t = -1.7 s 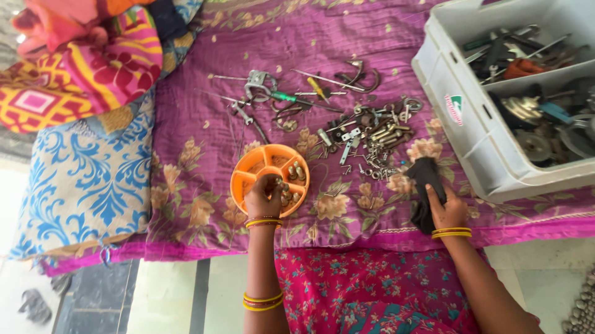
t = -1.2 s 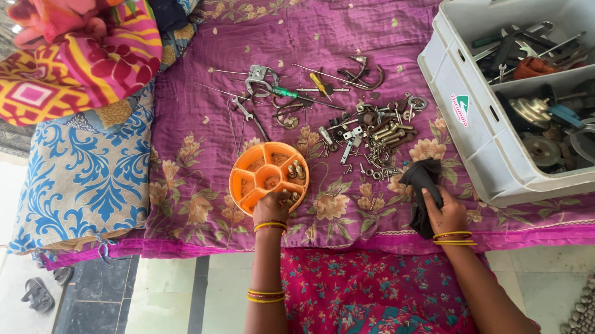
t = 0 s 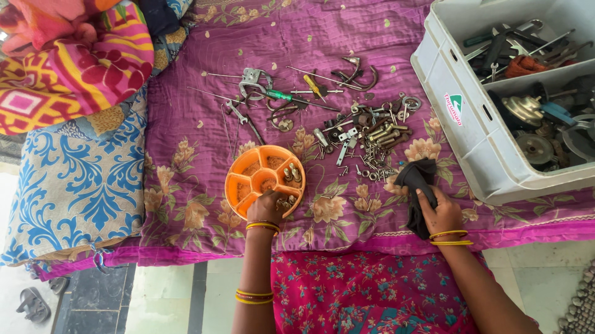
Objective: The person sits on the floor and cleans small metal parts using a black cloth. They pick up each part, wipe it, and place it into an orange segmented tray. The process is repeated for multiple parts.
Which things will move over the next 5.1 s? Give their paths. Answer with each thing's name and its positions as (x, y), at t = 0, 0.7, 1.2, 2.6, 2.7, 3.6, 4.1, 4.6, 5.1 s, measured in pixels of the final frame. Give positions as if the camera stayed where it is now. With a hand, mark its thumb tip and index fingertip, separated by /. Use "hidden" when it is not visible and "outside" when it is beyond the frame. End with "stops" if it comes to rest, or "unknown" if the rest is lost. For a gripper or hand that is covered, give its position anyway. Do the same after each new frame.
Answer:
black cloth: (418, 193) (436, 185) (438, 184) (389, 187) (374, 196) (405, 201) (404, 199) (405, 199) (419, 199)
small brass fitting: hidden hidden hidden (355, 184) (360, 190) (268, 201) (272, 207) (272, 208) hidden
left hand: (282, 204)/(284, 197) (352, 166)/(349, 164) (378, 140)/(384, 136) (343, 184)/(337, 176) (353, 187)/(348, 179) (268, 205)/(267, 196) (272, 215)/(273, 201) (274, 216)/(272, 204) (281, 211)/(279, 205)
right hand: (419, 191)/(425, 187) (436, 188)/(444, 183) (439, 188)/(444, 183) (396, 184)/(394, 176) (382, 194)/(381, 186) (404, 201)/(411, 196) (405, 200)/(411, 194) (404, 200)/(411, 195) (421, 197)/(430, 195)

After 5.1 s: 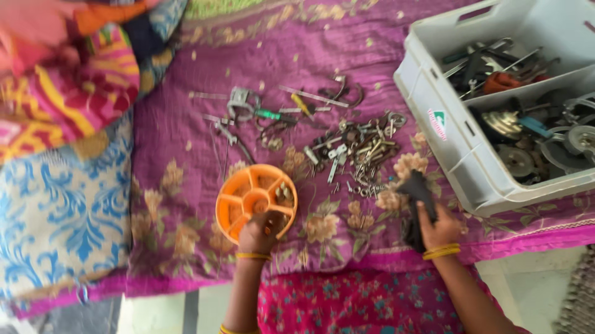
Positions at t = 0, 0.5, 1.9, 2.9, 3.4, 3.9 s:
black cloth: (416, 204) (425, 196) (379, 209) (405, 207) stops
small brass fitting: hidden hidden (370, 222) (274, 195) (277, 194) (280, 191)
left hand: (281, 220)/(279, 215) (368, 167)/(365, 165) (370, 221)/(375, 223) (276, 195)/(276, 191) (279, 198)/(278, 192) (278, 194)/(278, 187)
right hand: (418, 202)/(426, 200) (428, 201)/(434, 197) (385, 228)/(384, 212) (407, 213)/(410, 205) stops

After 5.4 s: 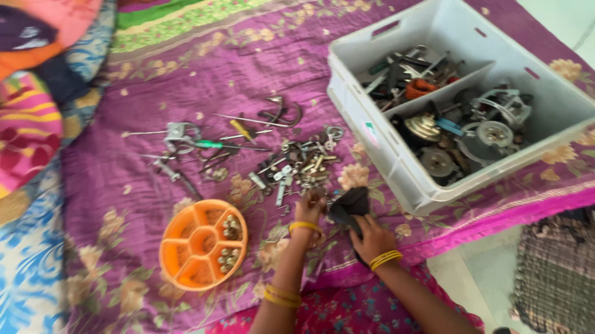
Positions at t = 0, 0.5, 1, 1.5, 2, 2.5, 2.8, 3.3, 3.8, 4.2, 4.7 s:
black cloth: (350, 212) (302, 244) (308, 249) (338, 227) (343, 222) (342, 222) (342, 222) (343, 222) (356, 214) (352, 211) (352, 210)
small brass fitting: (323, 199) (310, 208) (295, 218) (277, 230) (232, 225) (233, 224) (232, 223) (231, 227) hidden hidden hidden
left hand: (324, 200)/(322, 200) (303, 235)/(299, 229) (309, 242)/(308, 235) (272, 234)/(272, 230) (229, 233)/(229, 229) (235, 231)/(237, 225) (236, 231)/(238, 225) (235, 228)/(234, 222) (277, 219)/(279, 215) (311, 180)/(318, 170) (302, 174)/(300, 168)
right hand: (352, 230)/(356, 217) (312, 257)/(308, 238) (310, 239)/(315, 230) (338, 223)/(345, 211) (346, 225)/(352, 216) (345, 225)/(351, 217) (345, 225)/(351, 217) (346, 225)/(352, 216) (356, 225)/(361, 216) stops

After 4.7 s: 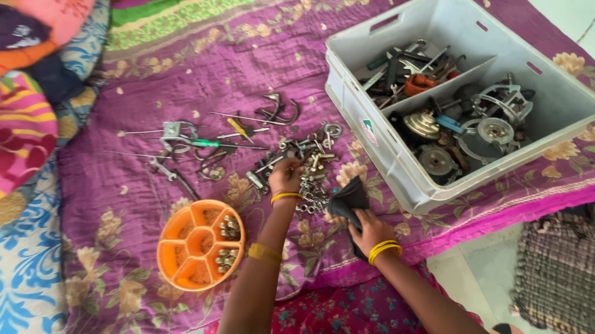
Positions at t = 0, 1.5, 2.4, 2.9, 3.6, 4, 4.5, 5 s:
black cloth: (350, 208) (335, 223) (345, 221) (343, 222) (371, 214) (365, 210) (363, 207) (357, 219)
small brass fitting: (301, 169) (301, 242) (200, 268) (201, 268) (197, 274) stops
left hand: (298, 172)/(295, 165) (293, 254)/(295, 240) (197, 269)/(198, 264) (204, 269)/(201, 262) (252, 233)/(254, 233) (311, 180)/(310, 171) (310, 167)/(309, 160) (279, 227)/(283, 219)
right hand: (351, 223)/(356, 213) (335, 221)/(343, 209) (347, 225)/(353, 218) (344, 226)/(350, 219) (373, 218)/(382, 211) (366, 218)/(372, 210) (365, 217)/(371, 209) (356, 220)/(360, 216)

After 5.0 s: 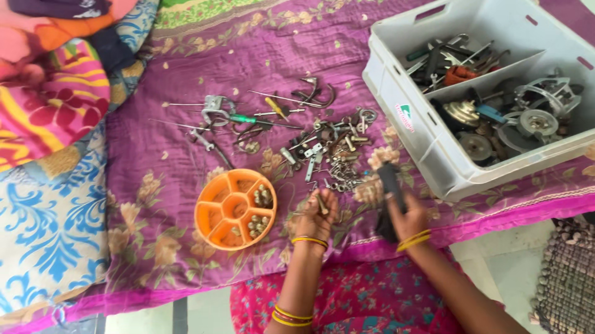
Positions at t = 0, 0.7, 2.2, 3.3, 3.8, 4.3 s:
black cloth: (390, 197) (340, 200) (372, 206) (395, 193) stops
small brass fitting: (322, 203) (321, 214) (224, 234) stops
left hand: (314, 197)/(318, 191) (313, 211)/(317, 205) (219, 235)/(224, 227) (316, 178)/(312, 175) (346, 161)/(341, 145) (339, 180)/(342, 162)
right hand: (389, 198)/(392, 196) (343, 196)/(352, 195) (373, 209)/(379, 202) (391, 205)/(397, 196) stops

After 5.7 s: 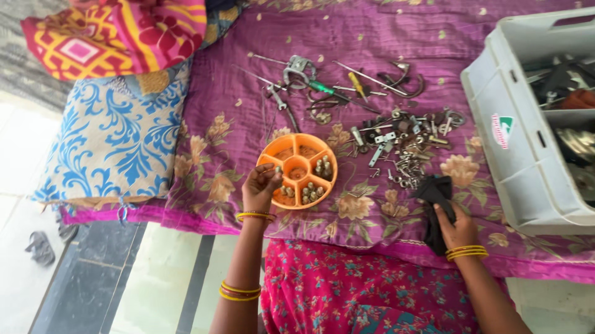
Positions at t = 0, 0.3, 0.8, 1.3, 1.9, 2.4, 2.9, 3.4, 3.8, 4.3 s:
black cloth: (435, 205) (435, 206) (434, 205) (433, 206) (435, 206) (469, 204) (466, 201) (467, 200) (414, 197) (435, 185)
small brass fitting: (277, 172) (270, 186) (271, 194) (272, 194) (279, 195) stops
small brass fitting: hidden hidden hidden hidden hidden hidden hidden (403, 164) (405, 178) (408, 199)
left hand: (276, 177)/(273, 167) (273, 189)/(270, 180) (274, 197)/(274, 190) (274, 196)/(273, 190) (276, 186)/(272, 180) (355, 195)/(360, 183) (414, 162)/(419, 158) (402, 169)/(404, 160) (399, 192)/(401, 188) (396, 188)/(402, 184)
right hand: (438, 208)/(444, 204) (436, 207)/(443, 203) (434, 207)/(440, 204) (434, 207)/(440, 203) (435, 209)/(442, 205) (468, 210)/(476, 205) (464, 208)/(470, 204) (468, 204)/(478, 201) (422, 200)/(427, 190) (438, 185)/(441, 178)

